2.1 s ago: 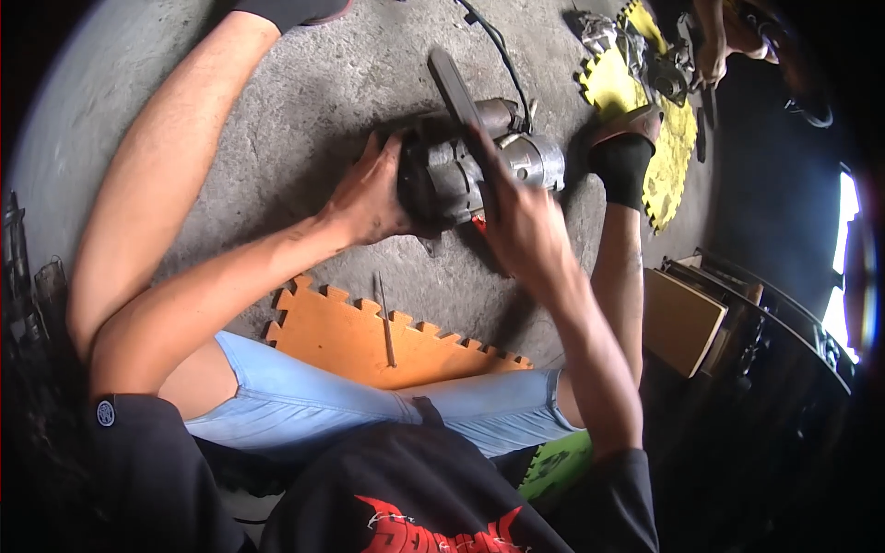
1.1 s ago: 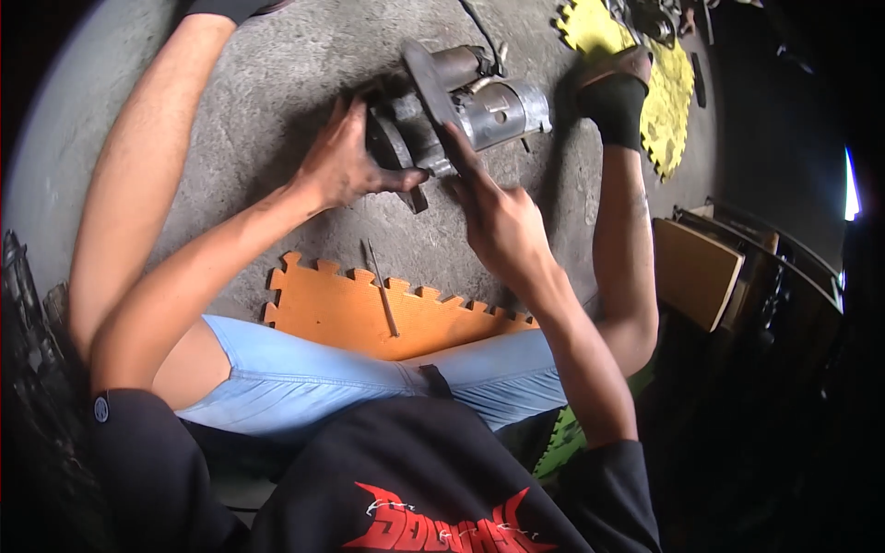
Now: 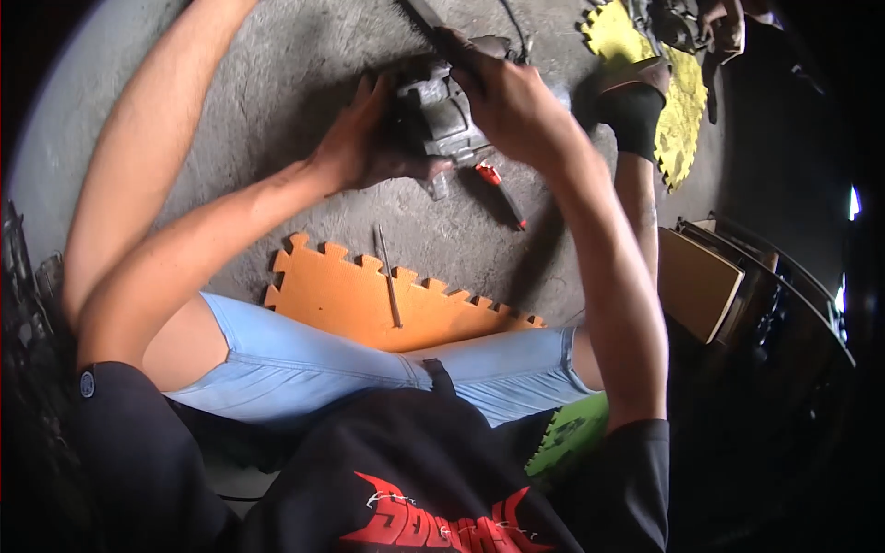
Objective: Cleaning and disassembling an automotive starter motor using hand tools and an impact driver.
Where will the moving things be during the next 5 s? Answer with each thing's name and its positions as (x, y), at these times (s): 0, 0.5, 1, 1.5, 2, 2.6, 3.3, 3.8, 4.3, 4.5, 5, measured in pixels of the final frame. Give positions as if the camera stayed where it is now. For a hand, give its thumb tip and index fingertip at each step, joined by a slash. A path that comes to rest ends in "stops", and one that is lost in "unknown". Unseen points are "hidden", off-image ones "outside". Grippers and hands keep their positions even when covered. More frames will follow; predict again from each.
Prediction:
dark wire brush: (454, 50) (503, 136) (490, 150) (495, 146) (535, 141) (490, 278) stops
red and black utility knife: (502, 195) (502, 195) (502, 195) (502, 195) (502, 195) (502, 195) (591, 106) (500, 52) (487, 57) stops
grey metal starter motor: (456, 108) (466, 110) (474, 114) (464, 110) (459, 113) (463, 118) (455, 118) stops
left hand: (439, 169)/(402, 68) (441, 153)/(392, 75) (431, 112)/(398, 78) (402, 95)/(373, 76) (447, 79)/(424, 23) (465, 73)/(442, 58) (443, 51)/(430, 65) (433, 46)/(436, 48) (410, 50)/(417, 39) (395, 48)/(401, 39) (400, 45)/(401, 35)
right hand: (460, 75)/(445, 34) (480, 194)/(508, 136) (477, 224)/(497, 160) (471, 187)/(474, 174) (536, 184)/(545, 170) (514, 271)/(518, 254) (585, 118)/(578, 95) (524, 30)/(508, 11) (507, 39)/(498, 10) (510, 40)/(502, 15) (516, 42)/(506, 13)

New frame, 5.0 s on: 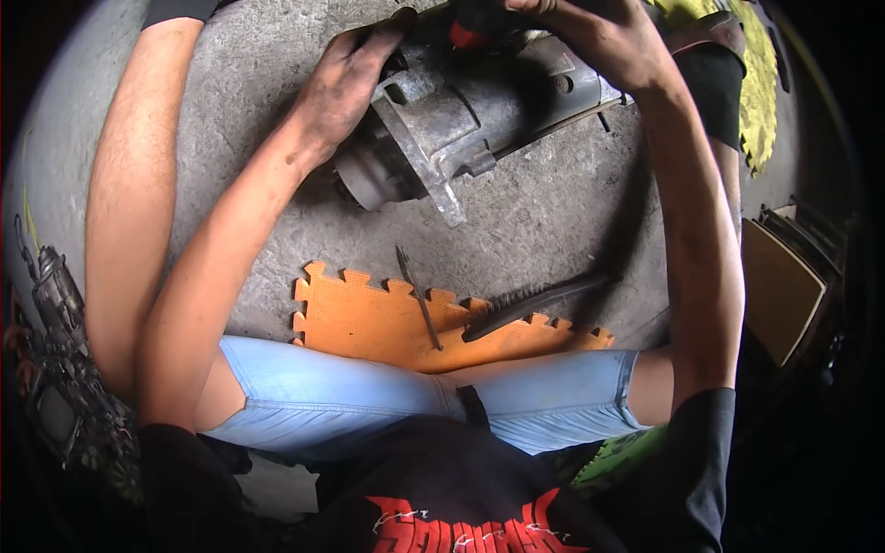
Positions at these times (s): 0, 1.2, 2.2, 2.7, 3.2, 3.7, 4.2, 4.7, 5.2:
red and black utility knife: (478, 18) (470, 6) outside (534, 10) (560, 3) (542, 17) outside (524, 5) outside
grey metal starter motor: (470, 108) (466, 106) (461, 109) (464, 108) (470, 107) (460, 110) (455, 107) (489, 101) (480, 108)
left hand: (372, 29)/(384, 15) (394, 25)/(412, 14) (393, 36)/(416, 18) (407, 21)/(412, 27) (399, 32)/(414, 15) (420, 27)/(434, 35) (372, 47)/(388, 16) (425, 59)/(453, 37) (412, 70)/(424, 50)
right hand: outside outside (501, 17)/outside (512, 53)/(507, 24) (527, 44)/(515, 18) (511, 73)/(485, 45) (487, 37)/(481, 16) (516, 57)/(512, 14) (522, 27)/(497, 10)

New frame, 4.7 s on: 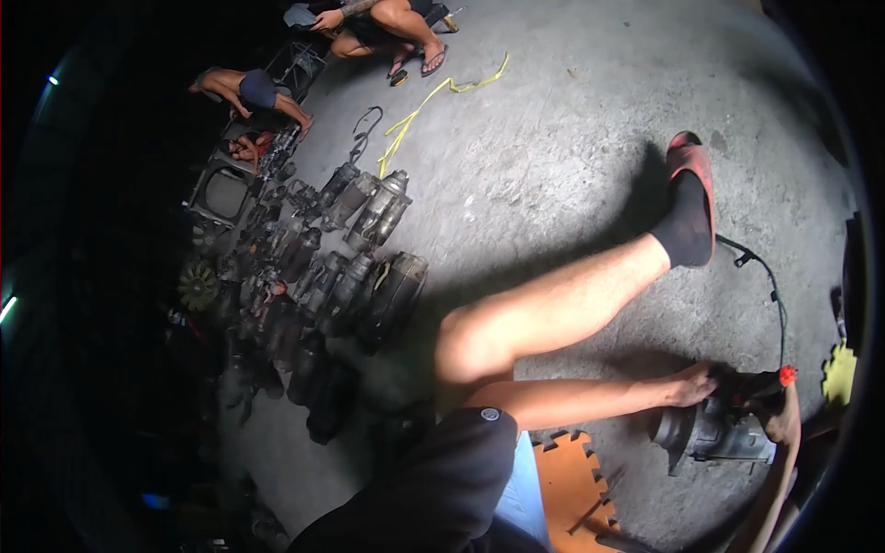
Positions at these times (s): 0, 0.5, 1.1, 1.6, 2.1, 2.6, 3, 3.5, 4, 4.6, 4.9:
red and black utility knife: (767, 384) (773, 382) (769, 363) (761, 398) (744, 424) (751, 417) (755, 405) (759, 389) stops
left hand: (715, 382)/(732, 378) (706, 384)/(716, 374) (724, 366)/(729, 365) (727, 364)/(726, 373) (726, 355)/(717, 349) (727, 357)/(717, 349) (722, 358)/(713, 349) (730, 359)/(726, 362) (731, 358)/(726, 358) stops
right hand: (746, 411)/(760, 385) (759, 399)/(757, 385) (747, 389)/(753, 371) (737, 415)/(741, 398) (730, 426)/(733, 408) (728, 425)/(734, 406) (730, 415)/(739, 398) (737, 407)/(749, 382) (740, 402)/(760, 381) unknown

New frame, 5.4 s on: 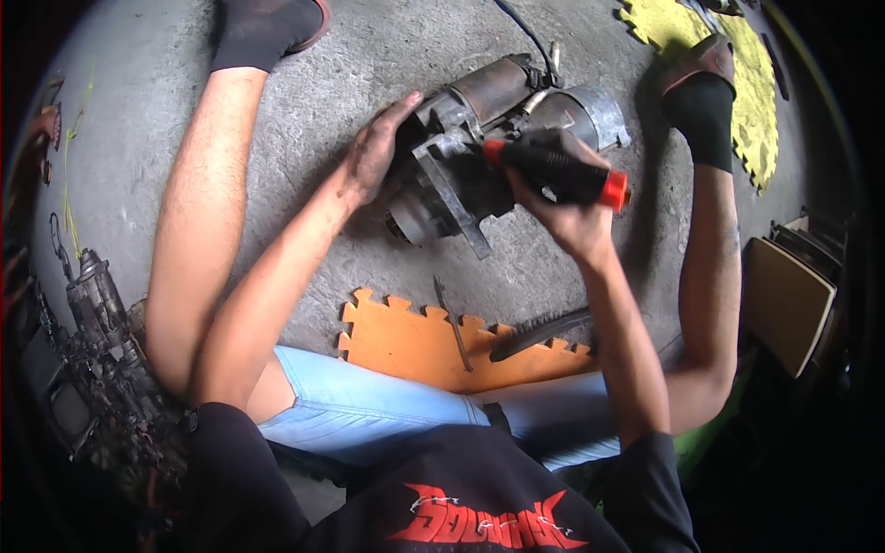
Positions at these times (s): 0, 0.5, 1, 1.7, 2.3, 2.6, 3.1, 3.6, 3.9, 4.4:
red and black utility knife: (553, 171) (515, 182) (487, 194) (529, 202) (507, 206) (526, 193) (524, 193) (524, 204) (512, 203) (539, 192)
left hand: (408, 93)/(426, 98) (422, 92)/(433, 98) (409, 88)/(436, 109) (411, 90)/(434, 107) (409, 91)/(425, 102) (413, 90)/(437, 110) (412, 88)/(440, 111) (415, 90)/(439, 114) (417, 90)/(443, 111) (415, 93)/(428, 96)
right hand: (510, 177)/(514, 152) (485, 176)/(482, 151) (471, 195)/(456, 162) (502, 185)/(508, 162) (486, 192)/(491, 172) (497, 183)/(500, 163) (497, 180)/(496, 156) (500, 179)/(499, 164) (491, 184)/(488, 164) (507, 190)/(511, 162)

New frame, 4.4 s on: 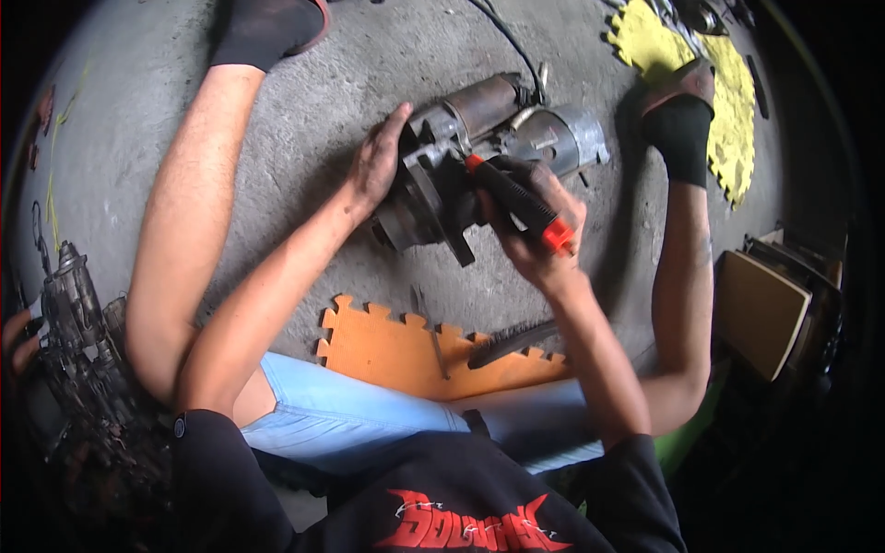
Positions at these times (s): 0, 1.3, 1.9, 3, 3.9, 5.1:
red and black utility knife: (517, 202) (485, 289) stops
thin metal rod tool: (434, 335) hidden (546, 221) (557, 200) (515, 115) (489, 97)
grey metal starter motor: (481, 163) (474, 164) (480, 165) (470, 155) (454, 140) (415, 122)
left hand: (400, 100)/(411, 104) (394, 96)/(401, 104) (397, 93)/(413, 108) (401, 96)/(406, 98) (411, 79)/(399, 87) (376, 69)/(367, 82)
right hand: (487, 199)/(492, 172) (476, 313)/(465, 283) (530, 202)/(524, 156) (490, 170)/(490, 150) (461, 130)/(463, 92) (441, 121)/(444, 98)

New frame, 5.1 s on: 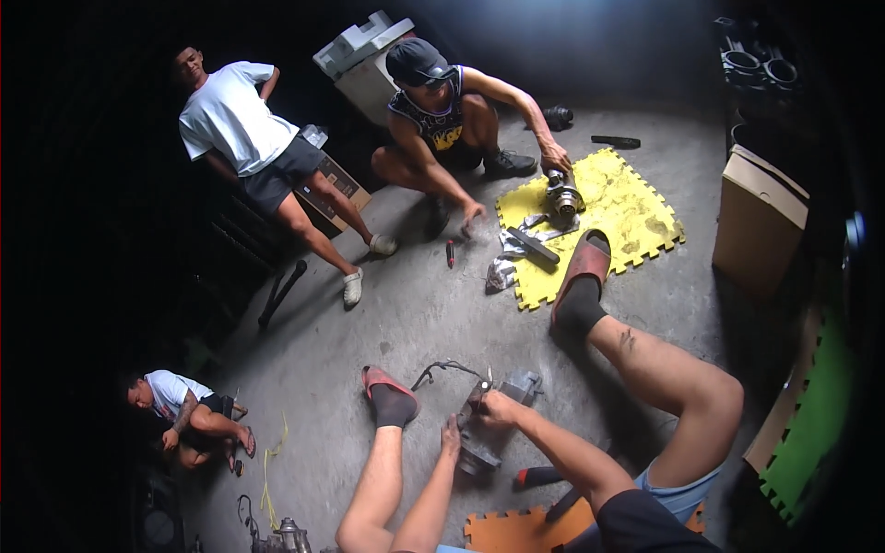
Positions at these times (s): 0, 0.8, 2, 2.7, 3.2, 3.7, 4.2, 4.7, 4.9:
thin metal rod tool: (477, 398) (470, 396) (466, 395) (466, 398) (479, 403) (481, 403) (468, 422) (502, 415) (517, 411)
grey metal starter motor: (491, 423) (487, 424) (489, 425) (491, 426) (492, 428) (493, 429) (494, 424) (513, 427) (494, 416)
left hand: (450, 411)/(459, 418) (444, 414)/(450, 420) (445, 417)/(453, 421) (446, 417)/(454, 421) (445, 420)/(451, 426) (445, 421)/(454, 436) (446, 417)/(458, 432) (464, 418)/(473, 437) (453, 410)/(465, 427)
right hand: (477, 418)/(474, 408) (467, 419)/(465, 410) (474, 421)/(465, 408) (472, 423)/(469, 411) (472, 426)/(466, 411) (474, 430)/(469, 417) (480, 438)/(463, 429) (500, 443)/(487, 438) (502, 426)/(496, 422)

